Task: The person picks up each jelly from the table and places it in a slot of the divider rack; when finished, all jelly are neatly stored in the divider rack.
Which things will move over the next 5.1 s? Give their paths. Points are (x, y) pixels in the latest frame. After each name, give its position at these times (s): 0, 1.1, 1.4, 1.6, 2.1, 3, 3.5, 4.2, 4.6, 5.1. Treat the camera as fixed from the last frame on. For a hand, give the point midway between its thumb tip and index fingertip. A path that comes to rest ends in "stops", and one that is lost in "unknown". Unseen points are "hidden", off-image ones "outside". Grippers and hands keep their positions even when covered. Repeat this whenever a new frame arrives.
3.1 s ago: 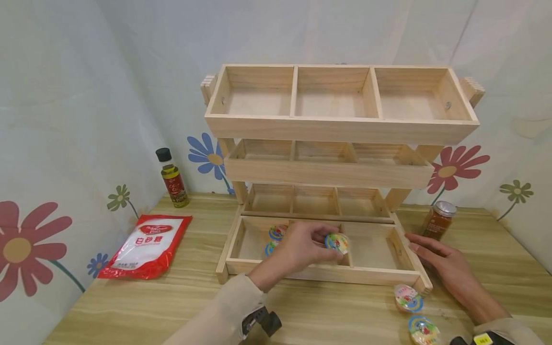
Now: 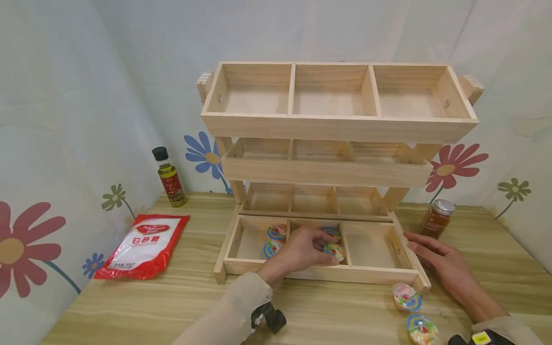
left hand: (330, 251) (330, 251) (330, 251) (328, 251) (327, 251) (328, 241) (373, 266) (406, 305) (414, 318) (414, 321)

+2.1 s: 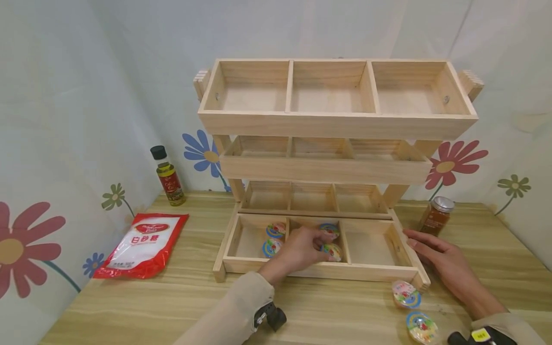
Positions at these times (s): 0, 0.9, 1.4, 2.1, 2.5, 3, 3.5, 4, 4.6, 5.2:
yellow jelly cup: (422, 328) (422, 328) (422, 328) (422, 328) (422, 328) (422, 327) (424, 329) (424, 331) (426, 334) (427, 339)
left hand: (327, 249) (327, 239) (372, 264) (405, 302) (413, 315) (413, 318) (416, 323) (416, 328) (420, 331) (420, 336)

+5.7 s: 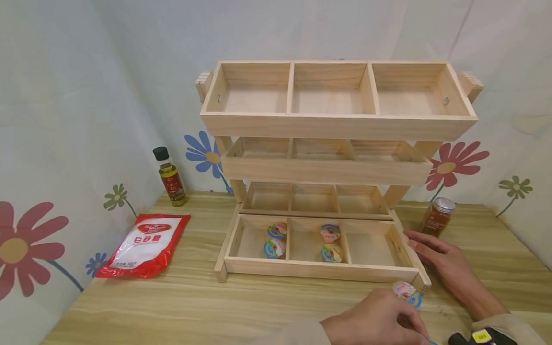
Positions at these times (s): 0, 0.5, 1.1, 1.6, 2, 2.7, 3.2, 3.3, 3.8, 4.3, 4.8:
yellow jelly cup: (432, 343) (429, 342) (427, 340) (421, 335) (422, 334) (424, 335) (425, 337) (425, 337) (418, 324) (401, 275) (392, 252)
left hand: (416, 336) (408, 334) (407, 332) (401, 329) (406, 324) (421, 333) (422, 335) (422, 336) (416, 325) (398, 277) (390, 253)

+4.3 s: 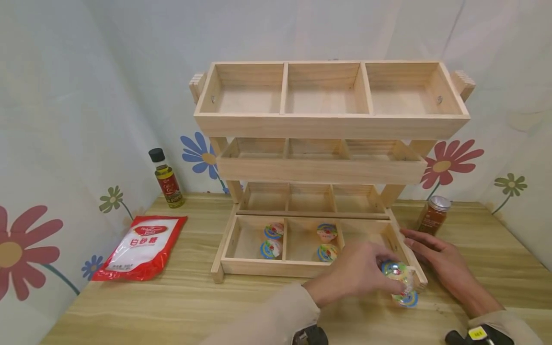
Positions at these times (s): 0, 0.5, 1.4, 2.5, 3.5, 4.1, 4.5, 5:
yellow jelly cup: (397, 274) (388, 251) (381, 237) stops
left hand: (394, 276) (386, 252) (378, 236) (377, 234) (388, 247) (397, 273) (399, 282) (396, 285)

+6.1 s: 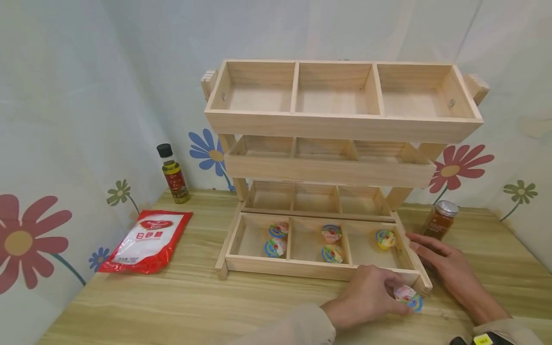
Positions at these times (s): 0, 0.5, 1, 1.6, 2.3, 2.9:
pink jelly cup: (408, 298) (412, 278) (400, 249) (396, 255) (395, 258) (397, 260)
left hand: (401, 293) (405, 277) (395, 252) (387, 254) stops

